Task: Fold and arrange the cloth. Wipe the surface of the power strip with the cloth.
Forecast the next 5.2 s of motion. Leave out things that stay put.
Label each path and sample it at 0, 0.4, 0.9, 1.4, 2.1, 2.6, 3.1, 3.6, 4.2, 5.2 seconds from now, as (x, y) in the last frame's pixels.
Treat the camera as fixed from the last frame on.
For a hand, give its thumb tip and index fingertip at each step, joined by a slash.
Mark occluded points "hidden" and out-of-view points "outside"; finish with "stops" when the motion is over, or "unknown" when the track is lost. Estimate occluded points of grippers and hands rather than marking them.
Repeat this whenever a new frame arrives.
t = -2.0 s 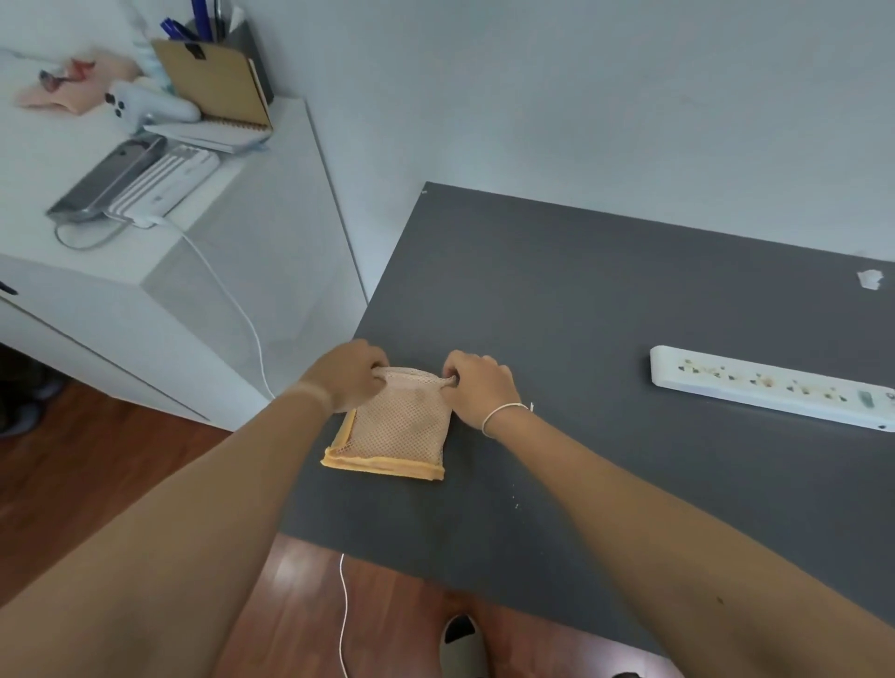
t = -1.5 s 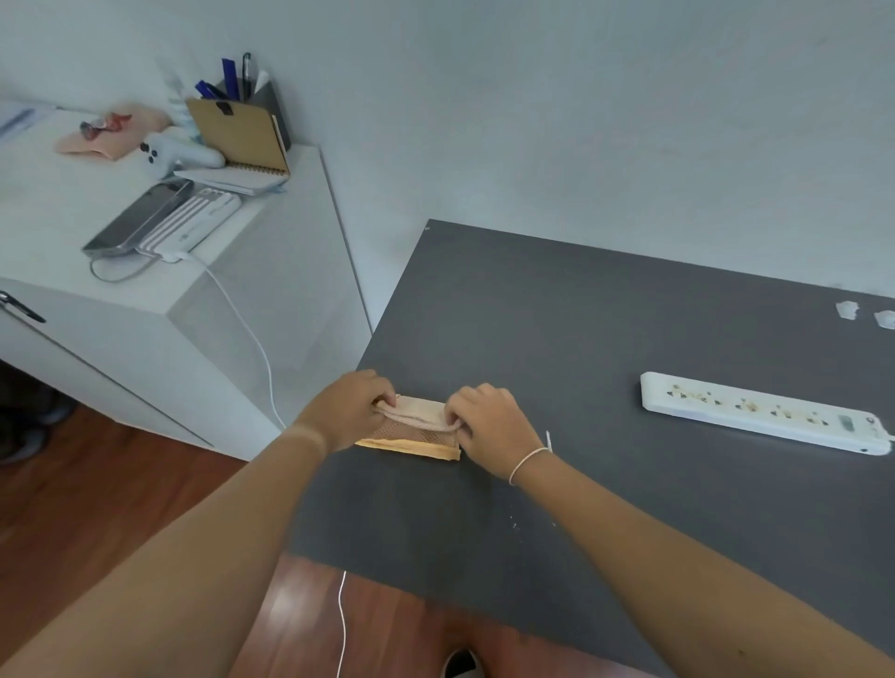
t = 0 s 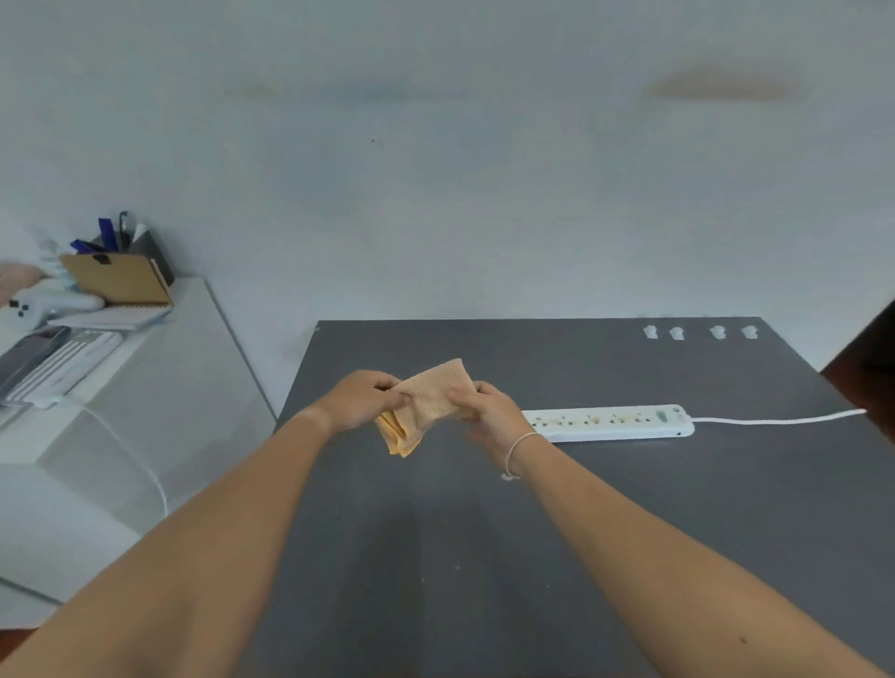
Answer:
orange cloth: (424, 404) (591, 381) (639, 394) (577, 420) (568, 418) (557, 401) (591, 424) (615, 397) (638, 400) (684, 401)
left hand: (408, 400)/(415, 401) (526, 383)/(518, 379) (534, 428)/(521, 405) (531, 440)/(516, 406) (529, 442)/(516, 410) (528, 443)/(517, 409) (526, 444)/(514, 409) (525, 443)/(515, 411) (547, 442)/(532, 388) (574, 433)/(568, 404)
right hand: (445, 395)/(451, 396) (590, 350)/(592, 348) (604, 369)/(610, 371) (551, 412)/(544, 411) (543, 409)/(541, 409) (541, 385)/(536, 386) (564, 415)/(566, 416) (602, 378)/(605, 385) (615, 382)/(629, 383) (661, 385)/(672, 386)

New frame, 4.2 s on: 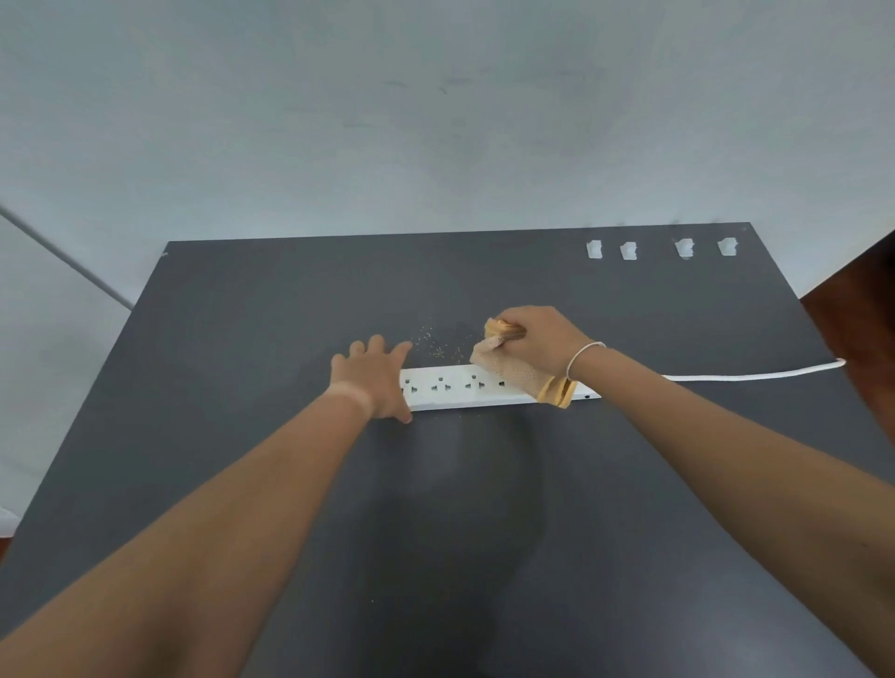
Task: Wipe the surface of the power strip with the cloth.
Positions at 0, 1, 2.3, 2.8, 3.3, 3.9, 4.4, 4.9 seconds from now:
orange cloth: (519, 369) (582, 369) (555, 370) (524, 367) (495, 378) (484, 388) (462, 388) (536, 387)
left hand: (411, 415)/(406, 340) (448, 401)/(453, 359) (450, 401)/(453, 359) (437, 404)/(437, 353) (402, 408)/(401, 363) stops
right hand: (503, 338)/(513, 344) (567, 340)/(575, 345) (539, 345)/(548, 349) (510, 340)/(515, 349) (474, 349)/(479, 356) (458, 362)/(459, 371) (439, 362)/(442, 365) (513, 357)/(524, 358)

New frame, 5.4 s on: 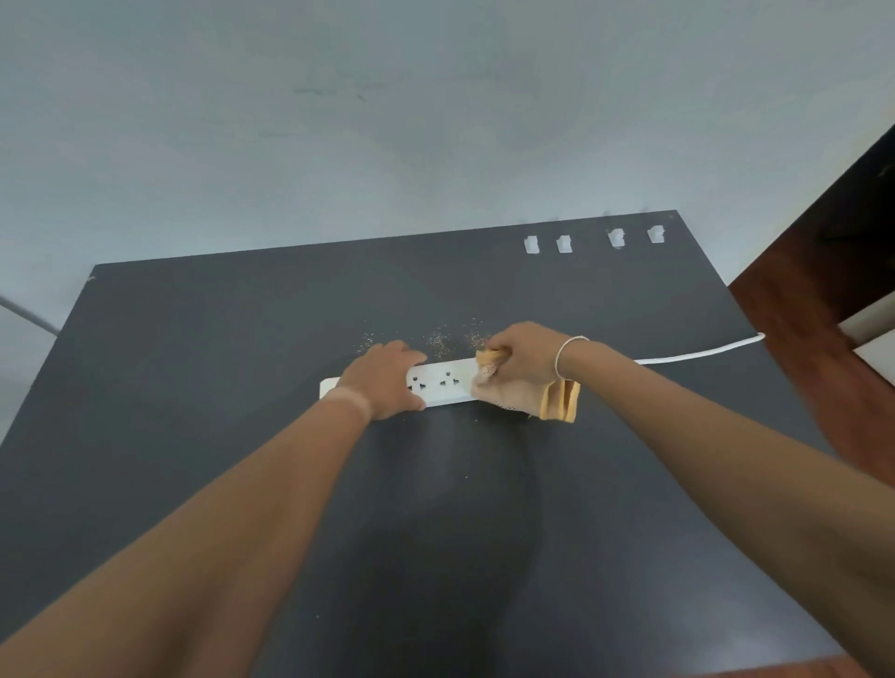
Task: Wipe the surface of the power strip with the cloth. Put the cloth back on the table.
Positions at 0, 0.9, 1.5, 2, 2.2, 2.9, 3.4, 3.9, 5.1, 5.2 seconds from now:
orange cloth: (523, 391) (558, 364) (551, 391) (578, 376) (577, 392) (556, 360) (491, 393) (464, 415) (170, 425) (116, 450)
left hand: (424, 401)/(424, 351) (450, 394)/(458, 355) (452, 393)/(457, 354) (450, 395)/(457, 355) (450, 394)/(457, 354) (449, 395)/(454, 351) (361, 407)/(361, 361) (344, 401)/(349, 364) (119, 412)/(132, 410) (60, 424)/(63, 431)
right hand: (498, 364)/(508, 365) (545, 337)/(545, 344) (517, 365)/(527, 370) (544, 349)/(559, 354) (541, 372)/(557, 368) (541, 326)/(548, 335) (466, 366)/(478, 369) (427, 392)/(446, 388) (195, 348)/(191, 345) (153, 374)/(151, 375)

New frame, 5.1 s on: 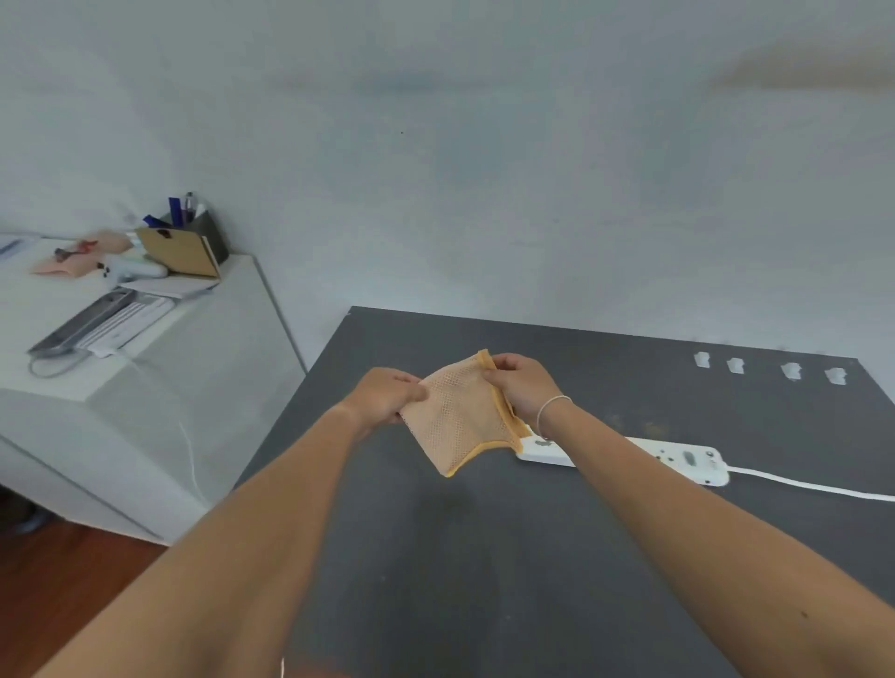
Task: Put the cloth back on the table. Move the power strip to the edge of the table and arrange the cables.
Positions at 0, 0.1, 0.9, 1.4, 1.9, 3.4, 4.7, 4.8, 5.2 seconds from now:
orange cloth: (460, 414) (420, 421) (323, 481) (323, 481) (323, 481) hidden hidden hidden hidden
white power strip: (622, 454) (622, 454) (622, 454) (622, 454) (627, 456) (589, 356) (582, 359) (579, 359) (574, 363)
white power cord: (811, 485) (811, 485) (811, 485) (811, 485) (811, 485) (809, 427) (771, 431) (770, 428) (771, 411)
left hand: (425, 397)/(432, 398) (387, 395)/(391, 400) (341, 408)/(346, 399) (517, 391)/(518, 380) (599, 450)/(590, 424) (573, 353)/(571, 336) (675, 363)/(677, 345) (673, 363)/(675, 345) (688, 349)/(678, 346)
right hand: (484, 368)/(474, 366) (450, 378)/(441, 380) (414, 435)/(421, 426) (595, 413)/(596, 401) (685, 465)/(681, 435) (647, 362)/(647, 335) (726, 370)/(727, 372) (734, 370)/(735, 370) (734, 360)/(726, 362)

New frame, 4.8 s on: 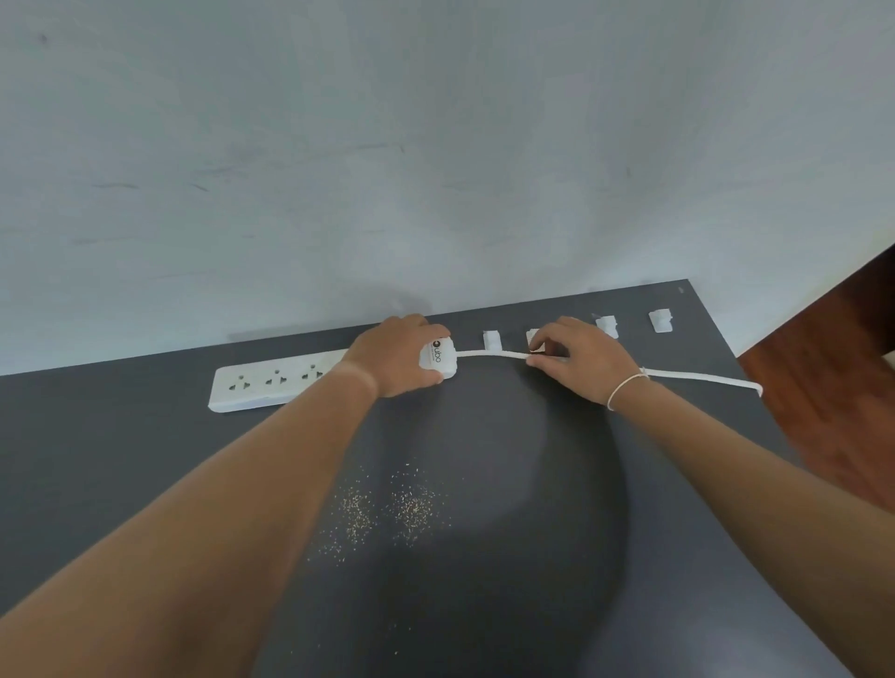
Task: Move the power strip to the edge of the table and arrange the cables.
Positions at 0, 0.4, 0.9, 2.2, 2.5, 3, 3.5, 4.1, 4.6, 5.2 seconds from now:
white power cord: (610, 368) (608, 349) (606, 349) (595, 354) (590, 349) (586, 340) (584, 337) (607, 333) (609, 329) (630, 327)
left hand: (441, 372)/(449, 332) (459, 344)/(454, 332) (488, 339)/(495, 346) (512, 327)/(501, 327) (538, 330)/(533, 344) (527, 324)/(525, 343) (533, 330)/(522, 348) (610, 319)/(616, 337) (605, 314)/(606, 330) (631, 306)/(630, 301)
right hand: (528, 357)/(533, 352) (527, 341)/(520, 343) (525, 338)/(518, 340) (574, 348)/(570, 344) (578, 344)/(570, 345) (577, 329)/(568, 334) (581, 330)/(576, 317) (651, 330)/(642, 330) (646, 317)/(635, 320) (697, 323)/(691, 316)

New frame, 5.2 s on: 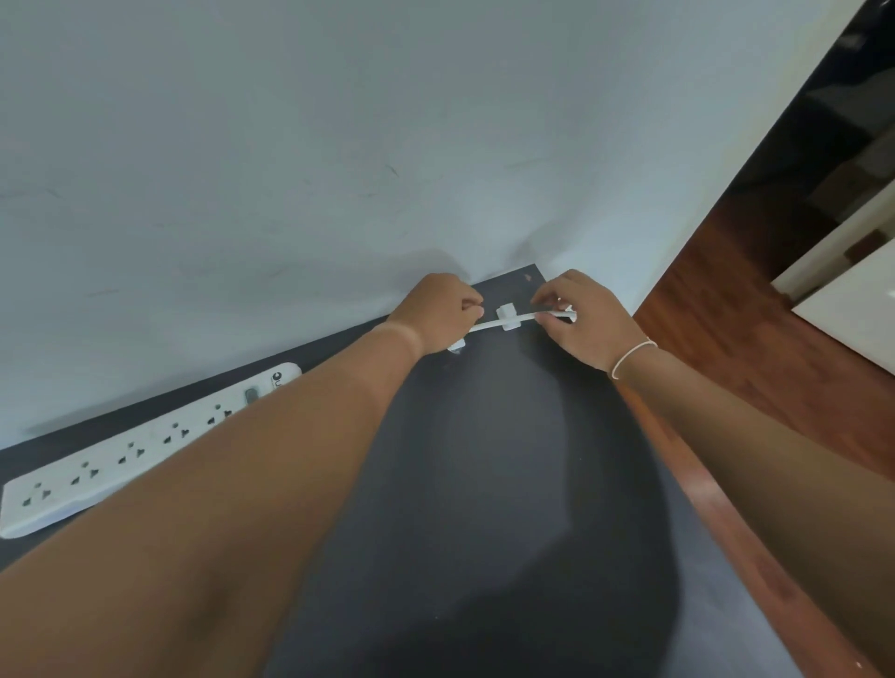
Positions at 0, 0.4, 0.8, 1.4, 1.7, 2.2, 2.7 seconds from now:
white power strip: (154, 446) (154, 446) (154, 446) (154, 446) (154, 446) (217, 420) (212, 409)
white power cord: (482, 327) (475, 337) (519, 317) (486, 322) (426, 343) stops
left hand: (469, 309)/(455, 308) (509, 312)/(503, 331) (496, 298)/(491, 318) (472, 320)/(462, 311) (324, 357)/(318, 326) (93, 500)/(106, 434) (62, 480)/(79, 429)
right hand: (540, 314)/(535, 306) (539, 313)/(532, 315) (537, 309)/(529, 311) (529, 298)/(522, 297) (416, 315)/(412, 298) (269, 412)/(263, 369) (248, 404)/(255, 364)

